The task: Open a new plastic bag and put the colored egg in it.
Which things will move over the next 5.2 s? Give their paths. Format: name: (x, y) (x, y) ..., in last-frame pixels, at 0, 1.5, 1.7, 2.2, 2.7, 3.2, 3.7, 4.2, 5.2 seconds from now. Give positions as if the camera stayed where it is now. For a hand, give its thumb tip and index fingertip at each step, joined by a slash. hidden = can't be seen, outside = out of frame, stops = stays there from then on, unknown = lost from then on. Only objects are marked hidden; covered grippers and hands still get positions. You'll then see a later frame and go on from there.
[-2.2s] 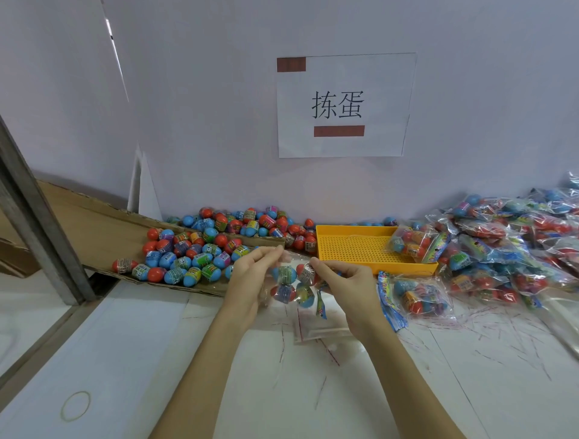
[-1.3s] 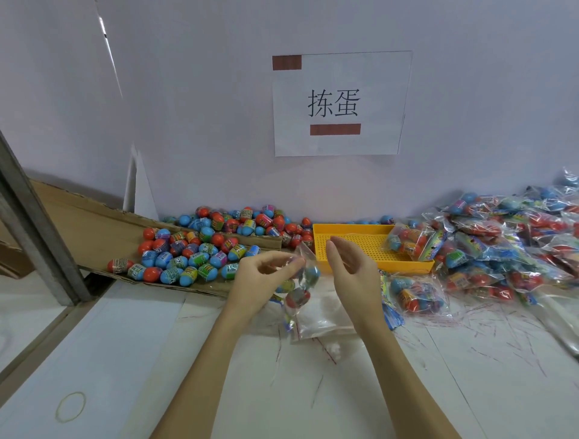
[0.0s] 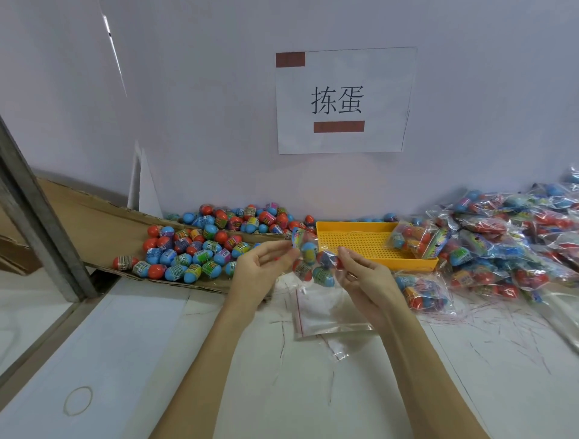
clear bag of colored eggs: (314, 262) (303, 278) (302, 270) (300, 255) (301, 265) (288, 255) (294, 275) (293, 251) (304, 259)
left hand: (295, 250)/(291, 243) (287, 247)/(288, 240) (297, 248)/(302, 242) (287, 251)/(285, 236) (273, 238)/(285, 246) (257, 241)/(264, 243) (287, 245)/(291, 248) (267, 245)/(270, 236) (271, 237)/(278, 258)
right hand: (338, 252)/(332, 252) (348, 241)/(325, 269) (332, 251)/(317, 270) (330, 243)/(319, 250) (328, 245)/(326, 280) (308, 255)/(304, 255) (324, 247)/(314, 260) (313, 260)/(308, 264) (327, 253)/(328, 267)

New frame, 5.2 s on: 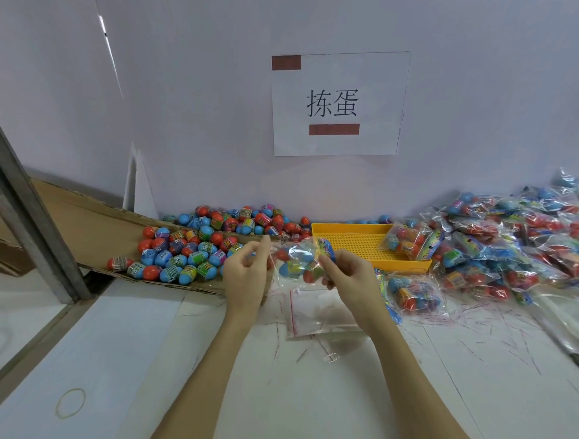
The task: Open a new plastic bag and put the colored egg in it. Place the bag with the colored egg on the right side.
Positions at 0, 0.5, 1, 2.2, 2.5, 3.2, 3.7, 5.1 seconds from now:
clear bag of colored eggs: (299, 261) (306, 249) (312, 253) (477, 188) stops
clear plastic bag with blue header: hidden hidden hidden hidden (320, 310) (316, 302) (326, 276) (300, 297)
left hand: (266, 239)/(273, 260) (280, 237)/(286, 240) (303, 272)/(294, 249) (306, 270)/(312, 259) (287, 261)/(268, 228) (291, 269)/(296, 268) (316, 258)/(311, 244) (305, 262)/(305, 262)
right hand: (322, 255)/(322, 269) (332, 244)/(330, 260) (343, 244)/(336, 256) (315, 265)/(309, 257) (322, 272)/(316, 263) (308, 293)/(301, 292) (340, 239)/(331, 241) (309, 253)/(323, 245)

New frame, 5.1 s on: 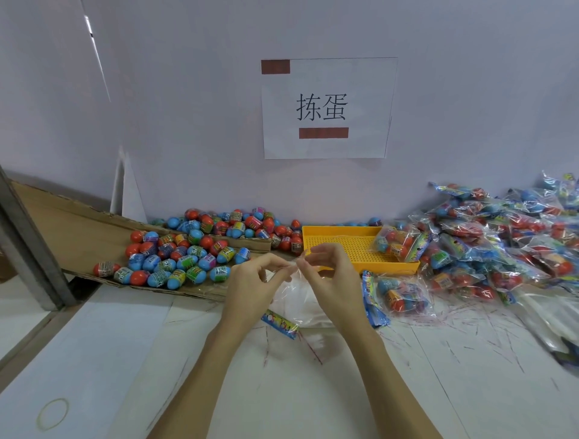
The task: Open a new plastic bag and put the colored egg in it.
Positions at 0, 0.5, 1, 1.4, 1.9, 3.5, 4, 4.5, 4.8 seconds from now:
clear plastic bag with blue header: (289, 300) (283, 302) (295, 265) (283, 253) (291, 257) (282, 280) (281, 295) (281, 309) (282, 280)
red toy egg: hidden hidden hidden hidden hidden hidden hidden (254, 229) (312, 239)
left hand: (294, 266)/(294, 266) (292, 265)/(284, 263) (293, 271)/(277, 251) (277, 262)/(260, 233) (286, 266)/(276, 244) (296, 273)/(282, 258) unknown
right hand: (298, 257)/(313, 248) (296, 265)/(298, 267) (327, 245)/(328, 249) (310, 250)/(305, 248) (312, 255)/(297, 258) (318, 243)/(302, 242) unknown

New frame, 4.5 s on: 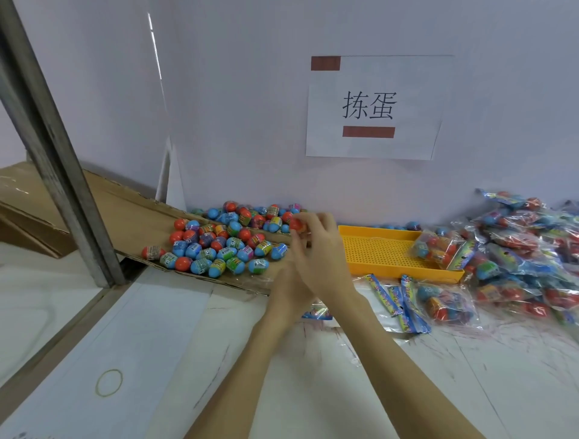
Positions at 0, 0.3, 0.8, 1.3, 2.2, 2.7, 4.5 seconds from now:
clear plastic bag with blue header: (317, 306) (323, 278) (325, 283) (326, 280) (320, 300) (325, 305) (330, 264)
red toy egg: (296, 224) (355, 239) (346, 240) (348, 236) (327, 264) (315, 274) hidden
blue toy egg with green label: (258, 266) (258, 266) (258, 266) (258, 266) (258, 266) (258, 266) (273, 230)
left hand: (312, 281)/(310, 265) (341, 273)/(325, 259) (347, 279)/(336, 256) (348, 279)/(339, 254) (336, 274)/(327, 259) (333, 277)/(334, 263) (308, 280)/(309, 271)
right hand: (295, 230)/(296, 216) (354, 239)/(359, 231) (347, 243)/(349, 232) (351, 241)/(351, 228) (327, 258)/(331, 253) (322, 266)/(319, 264) (272, 240)/(272, 220)

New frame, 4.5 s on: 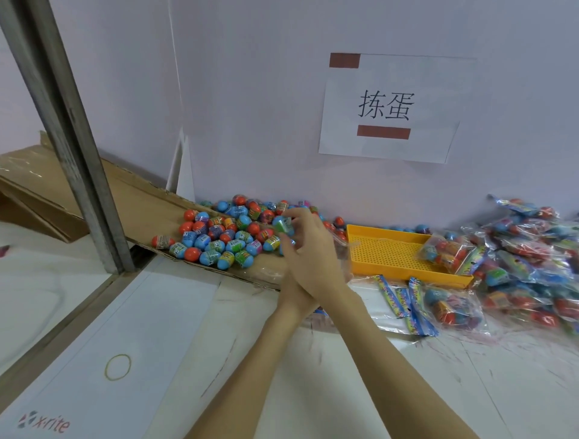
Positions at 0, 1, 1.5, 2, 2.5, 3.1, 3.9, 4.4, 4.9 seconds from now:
clear plastic bag with blue header: (339, 262) (335, 279) (336, 286) (337, 288) (335, 276) (327, 249) (332, 253) stops
red toy egg: hidden (325, 276) (324, 277) (327, 279) (328, 272) (330, 242) (336, 242) (330, 247) (331, 247)
blue toy egg with green label: (283, 225) (352, 255) (339, 265) (345, 267) (345, 275) (341, 259) (339, 257) (332, 259) (345, 263)
left hand: (316, 278)/(318, 268) (355, 280)/(334, 257) (353, 277)/(340, 260) (355, 285)/(346, 263) (359, 283)/(343, 247) (335, 249)/(328, 240) (335, 241)/(336, 243) (326, 241)/(329, 242) (346, 252)/(339, 245)
right hand: (284, 235)/(284, 215) (359, 260)/(348, 241) (339, 268)/(342, 255) (339, 269)/(342, 261) (351, 265)/(349, 262) (346, 255)/(352, 258) (348, 259)/(353, 254) (336, 265)/(329, 249) (357, 255)/(349, 250)

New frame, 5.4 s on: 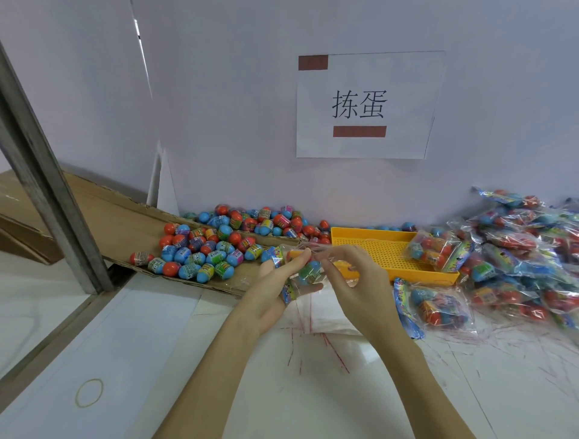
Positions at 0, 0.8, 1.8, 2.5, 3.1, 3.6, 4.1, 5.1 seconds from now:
clear plastic bag with blue header: (301, 269) (312, 270) hidden hidden (311, 282) (312, 278) (313, 292) hidden
red toy egg: (298, 256) (308, 263) hidden hidden (304, 283) (298, 279) hidden hidden
blue toy egg with green label: (309, 272) (312, 278) hidden hidden hidden hidden (314, 302) hidden
blue toy egg with green label: (224, 271) (224, 271) (224, 271) (244, 230) (332, 246) (328, 249) (300, 277) hidden
left hand: (310, 252)/(313, 250) (305, 244)/(275, 217) unknown

